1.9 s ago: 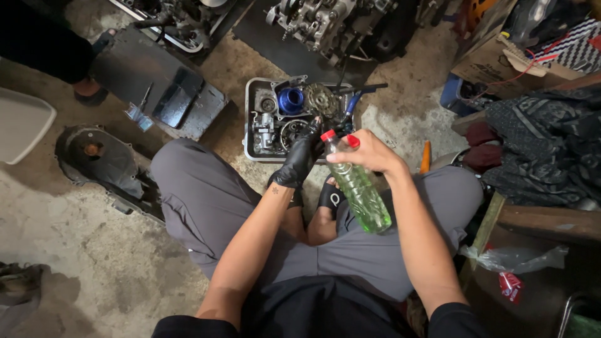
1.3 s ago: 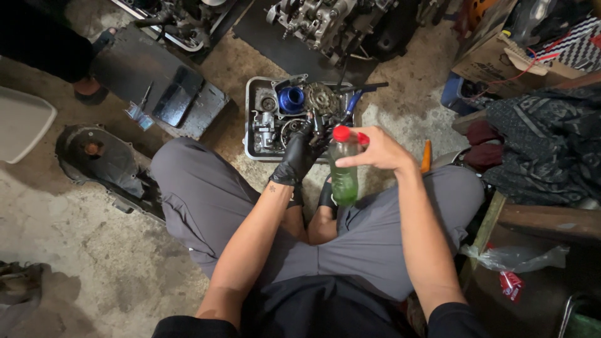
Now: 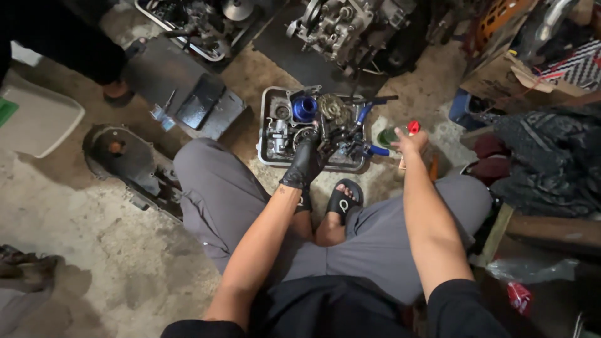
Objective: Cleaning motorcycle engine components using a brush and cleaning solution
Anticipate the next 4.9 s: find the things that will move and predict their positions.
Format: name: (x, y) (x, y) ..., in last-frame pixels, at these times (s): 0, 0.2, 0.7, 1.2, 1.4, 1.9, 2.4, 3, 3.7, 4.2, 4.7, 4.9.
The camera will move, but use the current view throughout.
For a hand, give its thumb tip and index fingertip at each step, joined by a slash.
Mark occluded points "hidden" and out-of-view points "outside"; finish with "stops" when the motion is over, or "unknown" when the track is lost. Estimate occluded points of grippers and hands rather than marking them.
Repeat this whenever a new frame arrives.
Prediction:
wooden paintbrush with red-tipped handle: (403, 161) (409, 157) (437, 135) (357, 137) (356, 132) (347, 141) (350, 147) (344, 141) (359, 140) (361, 143) (369, 135) (362, 139)
left hand: (318, 123)/(329, 125) (315, 122)/(325, 123) (316, 120)/(322, 120) (312, 122)/(322, 121) (309, 120)/(318, 122) (318, 127)/(319, 128) (320, 127)/(324, 126) (321, 132)/(322, 135) (316, 126)/(317, 128) (316, 126)/(317, 128) (326, 126)/(325, 122) (330, 133)/(325, 128)
right hand: (394, 127)/(406, 133) (414, 121)/(420, 128) (471, 118)/(437, 123) (352, 136)/(352, 132) (348, 138)/(351, 127) (346, 142)/(343, 139) (351, 140)/(348, 143) (337, 142)/(338, 137) (357, 137)/(353, 138) (358, 136)/(356, 139) stops

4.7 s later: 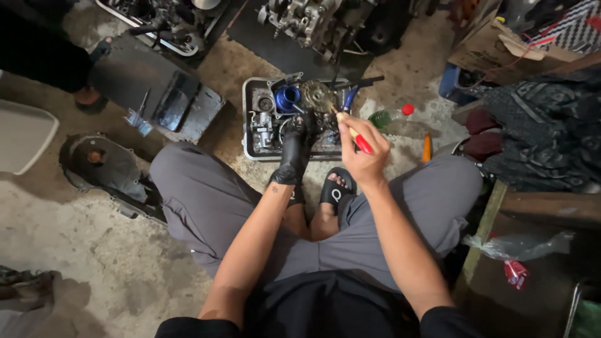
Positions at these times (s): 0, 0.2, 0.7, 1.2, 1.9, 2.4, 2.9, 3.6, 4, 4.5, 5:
wooden paintbrush with red-tipped handle: (348, 128) (341, 132) (345, 133) (348, 128) (326, 141) (327, 138) (339, 128) (344, 135) (351, 129) (355, 128) (365, 122)
left hand: (309, 118)/(308, 113) (315, 124)/(310, 118) (320, 121)/(311, 109) (325, 132)/(313, 110) (317, 128)/(311, 114) (319, 129)/(309, 112) (323, 130)/(307, 107) (317, 133)/(306, 115) (323, 131)/(310, 111) (304, 112)/(311, 121) (323, 120)/(319, 111)
right hand: (341, 126)/(340, 127) (339, 130)/(338, 131) (346, 128)/(345, 133) (341, 128)/(341, 128) (320, 138)/(320, 139) (321, 139)/(321, 139) (332, 132)/(331, 132) (343, 132)/(341, 135) (350, 126)/(350, 128) (360, 122)/(357, 125) (370, 118)/(366, 118)

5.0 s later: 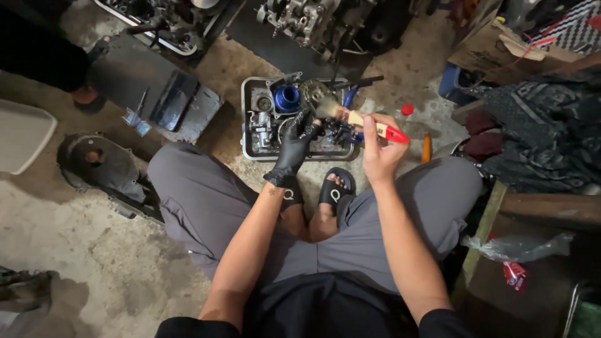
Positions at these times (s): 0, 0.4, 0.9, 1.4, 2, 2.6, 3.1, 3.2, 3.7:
wooden paintbrush with red-tipped handle: (362, 121) (368, 123) (362, 135) (348, 135) (343, 138) (347, 138) (334, 144) (338, 137) (326, 146)
small dark metal engine part with shaft: (309, 115) (311, 120) (305, 118) (306, 117) (306, 115) (298, 117) stops
left hand: (321, 119)/(317, 110) (315, 127)/(315, 109) (307, 126)/(313, 112) (315, 133)/(305, 107) (330, 140)/(316, 117) (294, 114)/(298, 112) (296, 100)/(306, 102) (292, 108)/(300, 109) (290, 105)/(300, 106)
right hand: (368, 117)/(364, 117) (370, 119)/(366, 120) (366, 123)/(360, 129) (349, 128)/(347, 131) (343, 130)/(341, 134) (346, 128)/(343, 135) (331, 138)/(330, 142) (336, 134)/(333, 137) (321, 143)/(321, 145)

